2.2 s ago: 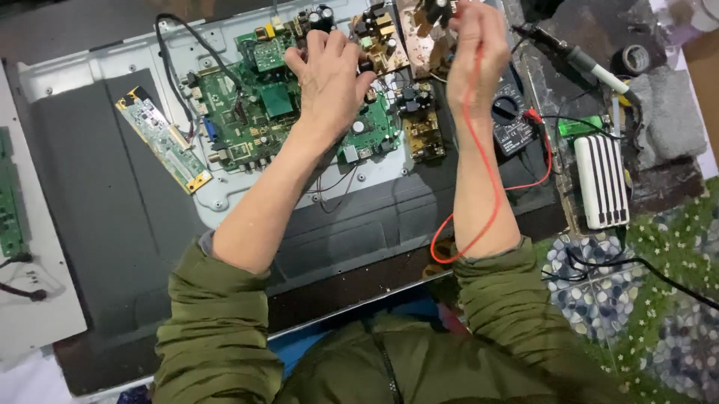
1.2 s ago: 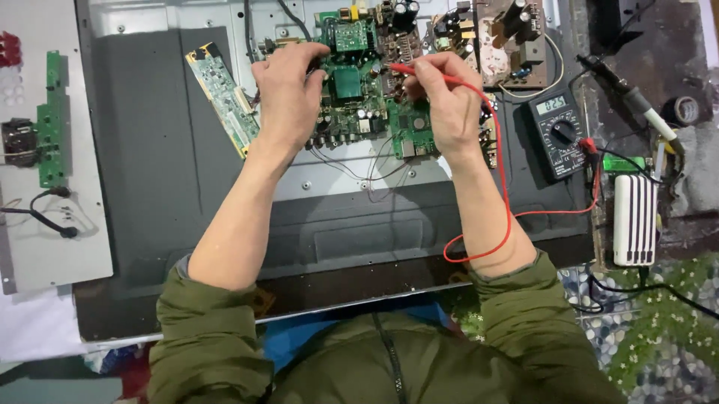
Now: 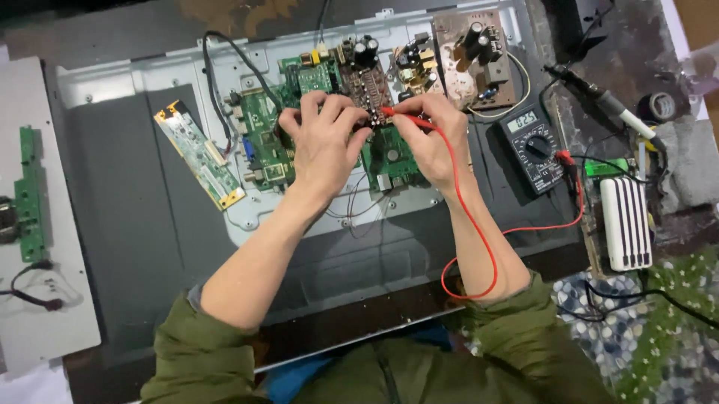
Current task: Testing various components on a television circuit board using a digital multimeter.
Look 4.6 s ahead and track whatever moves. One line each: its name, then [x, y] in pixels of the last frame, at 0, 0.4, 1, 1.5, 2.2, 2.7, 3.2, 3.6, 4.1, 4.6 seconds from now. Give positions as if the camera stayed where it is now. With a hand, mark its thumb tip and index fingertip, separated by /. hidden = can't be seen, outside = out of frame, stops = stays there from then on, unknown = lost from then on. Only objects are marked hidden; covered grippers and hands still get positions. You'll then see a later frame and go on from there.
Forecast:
red multimeter test probe: [406, 117] [407, 118] [408, 118] [405, 124] [400, 126] [414, 136] [413, 140] [420, 121] [409, 116] [403, 119]
left hand: [367, 127]/[361, 118] [364, 126]/[361, 123] [363, 130]/[361, 124] [364, 130]/[358, 130] [364, 131]/[356, 133] [373, 133]/[366, 134] stops
right hand: [396, 116]/[395, 108] [400, 116]/[398, 109] [403, 120]/[402, 112] [399, 121]/[397, 116] [389, 125]/[389, 120] [407, 134]/[404, 133] [405, 139]/[401, 138] [417, 118]/[410, 114] [397, 117]/[397, 107] [399, 118]/[391, 106]

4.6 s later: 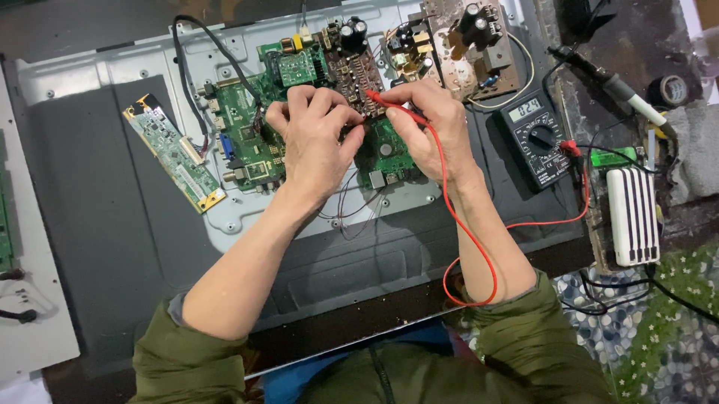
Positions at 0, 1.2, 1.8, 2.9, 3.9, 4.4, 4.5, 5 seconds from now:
left hand: [360, 123]/[355, 123] [363, 119]/[353, 120] [364, 123]/[351, 107] stops
right hand: [389, 107]/[381, 94] [397, 104]/[397, 97] [386, 104]/[383, 94] [386, 95]/[385, 87] [387, 95]/[388, 90] stops

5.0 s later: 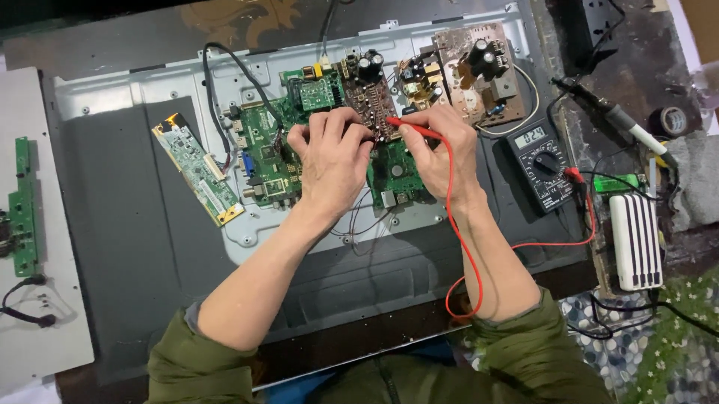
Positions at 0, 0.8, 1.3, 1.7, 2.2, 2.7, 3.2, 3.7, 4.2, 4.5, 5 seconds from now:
black digital multimeter: [544, 166] [544, 166] [544, 166] [544, 166] [544, 166] [544, 166] [544, 166] [534, 170] [528, 176] [530, 177] [536, 178]
left hand: [368, 143]/[365, 137] [319, 122]/[297, 94] [321, 128]/[301, 94] [321, 127]/[302, 93] [319, 127]/[302, 93] [319, 125]/[299, 93] [340, 107]/[324, 85] [555, 177]/[564, 172] [552, 184]/[557, 187] [567, 191]/[570, 191] [340, 136]/[335, 119]
right hand: [401, 125]/[401, 121] [410, 114]/[409, 112] [409, 116]/[408, 114] [405, 119]/[406, 117] [405, 120]/[405, 116] [405, 118]/[405, 113] [409, 120]/[407, 117] [401, 116]/[398, 112] [401, 117]/[402, 113] [403, 117]/[404, 113] [410, 120]/[404, 115]

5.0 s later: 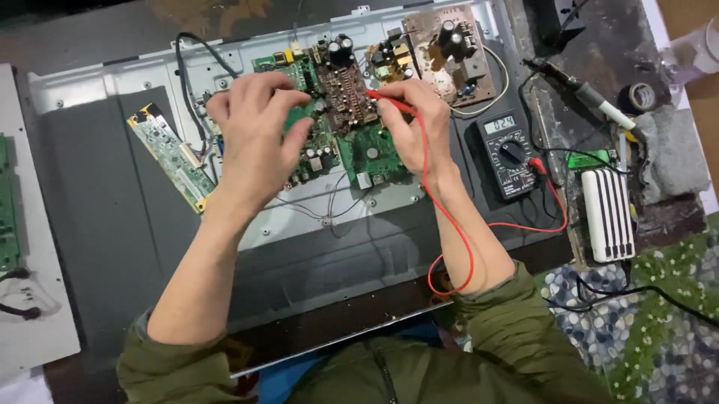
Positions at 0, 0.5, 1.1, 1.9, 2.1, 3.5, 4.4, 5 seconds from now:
red multimeter test probe: [392, 102] [373, 71] [373, 80] [374, 83] [373, 84] [371, 89] [363, 93] [363, 91]
right hand: [382, 101]/[377, 96] [363, 69]/[357, 68] [363, 80]/[357, 75] [363, 82]/[358, 78] [363, 84]/[358, 79] [358, 87]/[354, 88] [352, 94]/[350, 92] [352, 93]/[350, 89]

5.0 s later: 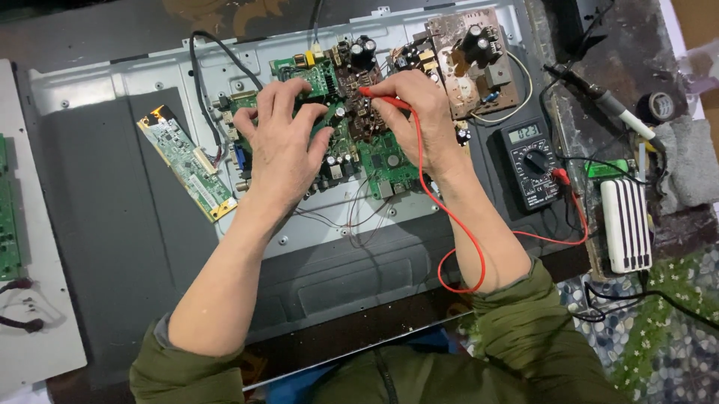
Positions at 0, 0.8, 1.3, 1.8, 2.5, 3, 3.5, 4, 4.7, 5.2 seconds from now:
red multimeter test probe: [385, 98] [376, 100] [377, 97] [382, 94] [398, 86] [397, 89] [394, 90] [393, 89] [401, 91] [403, 84]
right hand: [374, 100]/[372, 95] [368, 106]/[363, 97] [371, 102]/[365, 94] [374, 100]/[367, 87] [395, 82]/[386, 78] [392, 86]/[385, 84] [388, 91]/[382, 88] [388, 92]/[380, 87] [395, 87]/[392, 88] [391, 85]/[391, 83]

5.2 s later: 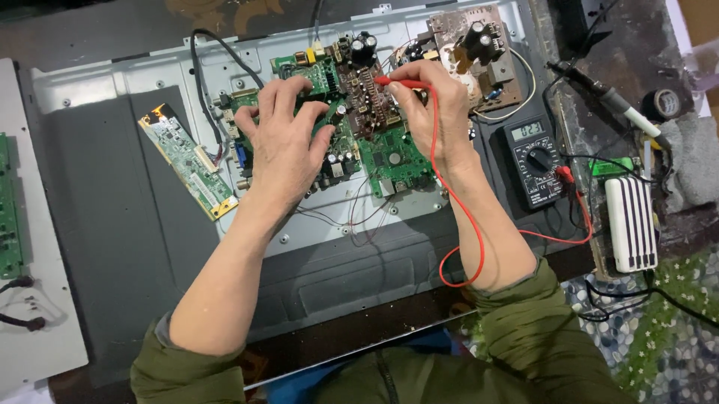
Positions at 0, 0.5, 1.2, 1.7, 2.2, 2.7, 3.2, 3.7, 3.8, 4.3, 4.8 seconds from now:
red multimeter test probe: [404, 82] [397, 88] [396, 91] [402, 87] [397, 92] [404, 84] [403, 86] [396, 93] [395, 94] [401, 87] [401, 89]
right hand: [392, 82]/[392, 80] [384, 92]/[384, 88] [384, 95]/[384, 93] [392, 86]/[390, 82] [386, 94]/[385, 92] [394, 82]/[391, 81] [392, 84]/[393, 83] [382, 96]/[384, 96] [383, 98]/[385, 96] [388, 85]/[391, 86] [388, 87]/[389, 90]

